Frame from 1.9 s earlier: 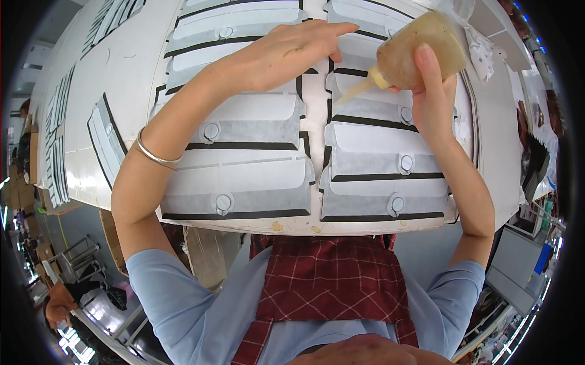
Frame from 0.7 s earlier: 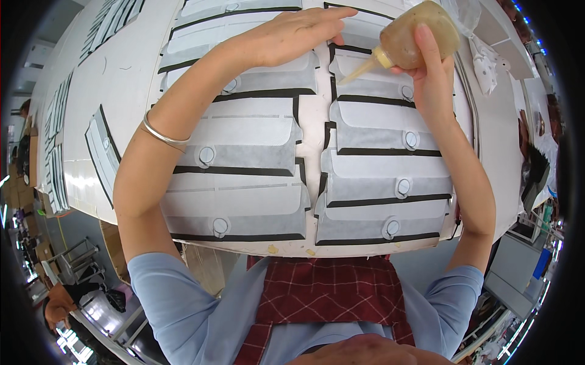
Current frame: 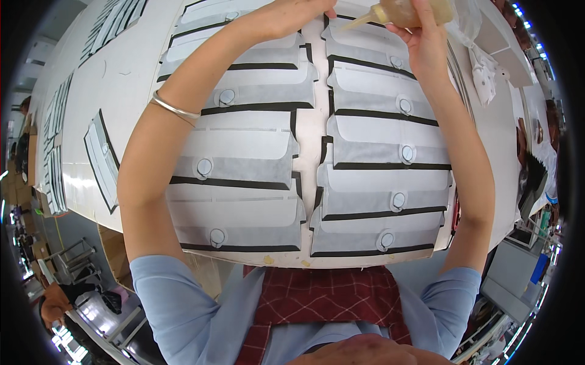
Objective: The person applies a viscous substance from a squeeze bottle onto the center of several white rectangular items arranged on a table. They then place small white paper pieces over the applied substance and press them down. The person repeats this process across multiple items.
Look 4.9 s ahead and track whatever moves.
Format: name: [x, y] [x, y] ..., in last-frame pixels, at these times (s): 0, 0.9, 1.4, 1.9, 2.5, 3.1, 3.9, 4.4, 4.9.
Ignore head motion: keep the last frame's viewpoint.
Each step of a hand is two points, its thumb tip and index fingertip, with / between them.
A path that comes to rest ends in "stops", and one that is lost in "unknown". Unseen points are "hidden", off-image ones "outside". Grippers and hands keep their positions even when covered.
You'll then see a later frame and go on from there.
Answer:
glue squeeze bottle: [411, 11] [400, 10] [407, 23] [546, 191] [467, 168] [476, 153] [470, 143] [484, 114] [474, 106]
left hand: outside [332, 7]/outside [335, 9]/outside [328, 28]/outside [359, 235]/[385, 200] [374, 219]/[397, 178] [370, 213]/[389, 172] [384, 192]/[402, 149] [385, 174]/[393, 131]
right hand: outside outside [418, 9]/[398, 9] unknown

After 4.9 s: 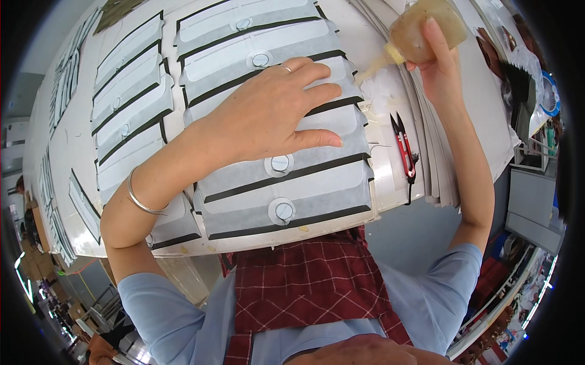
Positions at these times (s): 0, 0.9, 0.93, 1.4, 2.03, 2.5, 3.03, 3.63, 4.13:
glue squeeze bottle: [425, 32] outside outside outside outside outside outside [66, 116] [67, 164]
white rectangular panel with black edges: [84, 204] [84, 204] [84, 204] [84, 204] [84, 204] [84, 204] [84, 204] [95, 209] [92, 220]
left hand: [333, 145]/[331, 94] [328, 101]/[324, 53] [328, 101]/[324, 53] [325, 100]/[321, 54] [313, 52]/[302, 20] [313, 52]/[300, 19] [110, 130]/[104, 109] [103, 224]/[102, 203] [100, 214]/[88, 201]
right hand: [433, 23]/[413, 14] outside outside outside outside outside unknown

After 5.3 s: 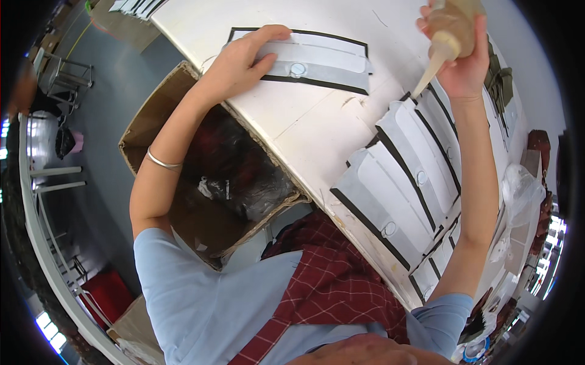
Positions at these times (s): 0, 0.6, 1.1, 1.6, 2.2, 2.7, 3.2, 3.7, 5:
glue squeeze bottle: [452, 27] [431, 43] [449, 55] hidden outside [317, 2] [319, 14] hidden [487, 280]
white rectangular panel with black edges: [300, 61] [309, 59] [313, 62] [315, 60] [312, 57] [313, 58] [314, 57] [309, 55] [394, 101]
left hand: [270, 55]/[287, 33] [351, 117]/[355, 82] [350, 101]/[353, 72] [259, 44]/[276, 35] [258, 37]/[263, 29] [262, 37]/[266, 30] [259, 37]/[264, 29] [239, 34]/[246, 24] [482, 219]/[486, 213]
right hand: [476, 19]/[436, 3] [429, 31]/[425, 29] [469, 45]/[445, 36] unknown

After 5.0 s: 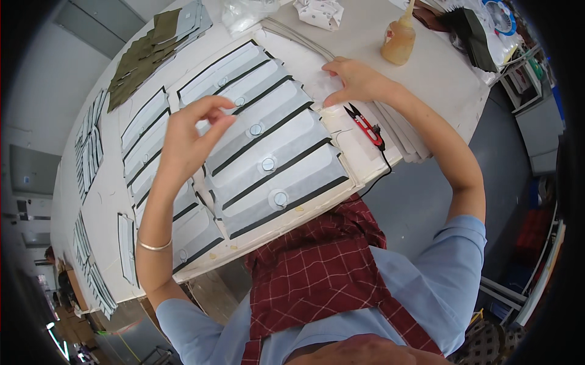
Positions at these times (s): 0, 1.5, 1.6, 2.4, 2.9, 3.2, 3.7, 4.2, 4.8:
bunch of small white paper strips: [329, 80] [181, 165] [180, 176] [267, 250] [261, 249] [215, 229] [195, 249] hidden hidden
small white paper strip: hidden [243, 161] [241, 181] [238, 209] [236, 212] [223, 224] stops
small white paper strip: hidden hidden hidden hidden hidden hidden [210, 215] [230, 217] [229, 214]
left hand: [226, 122]/[226, 108] [188, 167]/[203, 166] [187, 182]/[199, 179] [259, 247]/[259, 243] [249, 244]/[252, 235] [222, 229]/[196, 197] [201, 248]/[183, 223] [246, 254]/[249, 244] [249, 250]/[247, 244]
right hand: [329, 94]/[326, 69] [249, 144]/[253, 137] [248, 163]/[253, 155] [246, 203]/[250, 194] [261, 194]/[248, 197] [237, 209]/[225, 201] [210, 214]/[219, 209] [223, 207]/[229, 198] [225, 205]/[231, 197]

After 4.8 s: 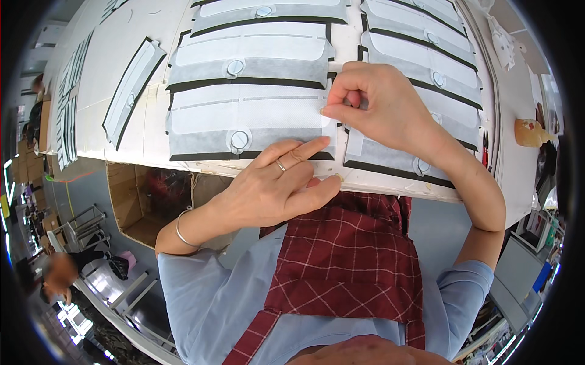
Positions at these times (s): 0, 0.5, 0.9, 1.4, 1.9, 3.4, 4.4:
small white paper strip: hidden hidden hidden hidden [331, 127] [362, 97] [365, 91]
left hand: [313, 182]/[332, 179] [307, 184]/[332, 186] [307, 186]/[331, 184] [305, 187]/[329, 180] [314, 138]/[299, 57] [336, 144]/[389, 124] [321, 145]/[294, 56]
right hand: [330, 111]/[342, 109] [334, 108]/[341, 99] [368, 156]/[346, 137] [367, 141]/[334, 116] [344, 132]/[336, 121] [384, 97]/[373, 87] [398, 123]/[369, 103]

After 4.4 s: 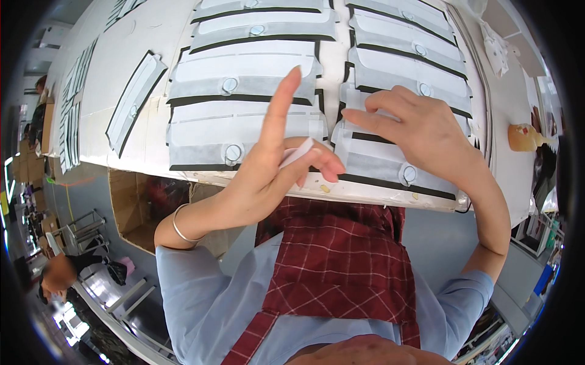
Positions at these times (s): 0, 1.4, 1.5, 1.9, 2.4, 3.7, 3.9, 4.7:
small white paper strip: hidden hidden hidden hidden [316, 85] [363, 76] stops
left hand: [312, 155]/[288, 73] [270, 117]/[311, 92] [270, 116]/[311, 92] [272, 114]/[314, 86] [316, 96]/[299, 21] [341, 119]/[354, 71] [344, 126]/[357, 75] [344, 136]/[362, 87]
right hand: [385, 133]/[357, 116] [323, 69]/[332, 67] [322, 69]/[331, 67] [327, 52]/[334, 45] [317, 93]/[317, 88] [367, 61]/[377, 62] stops

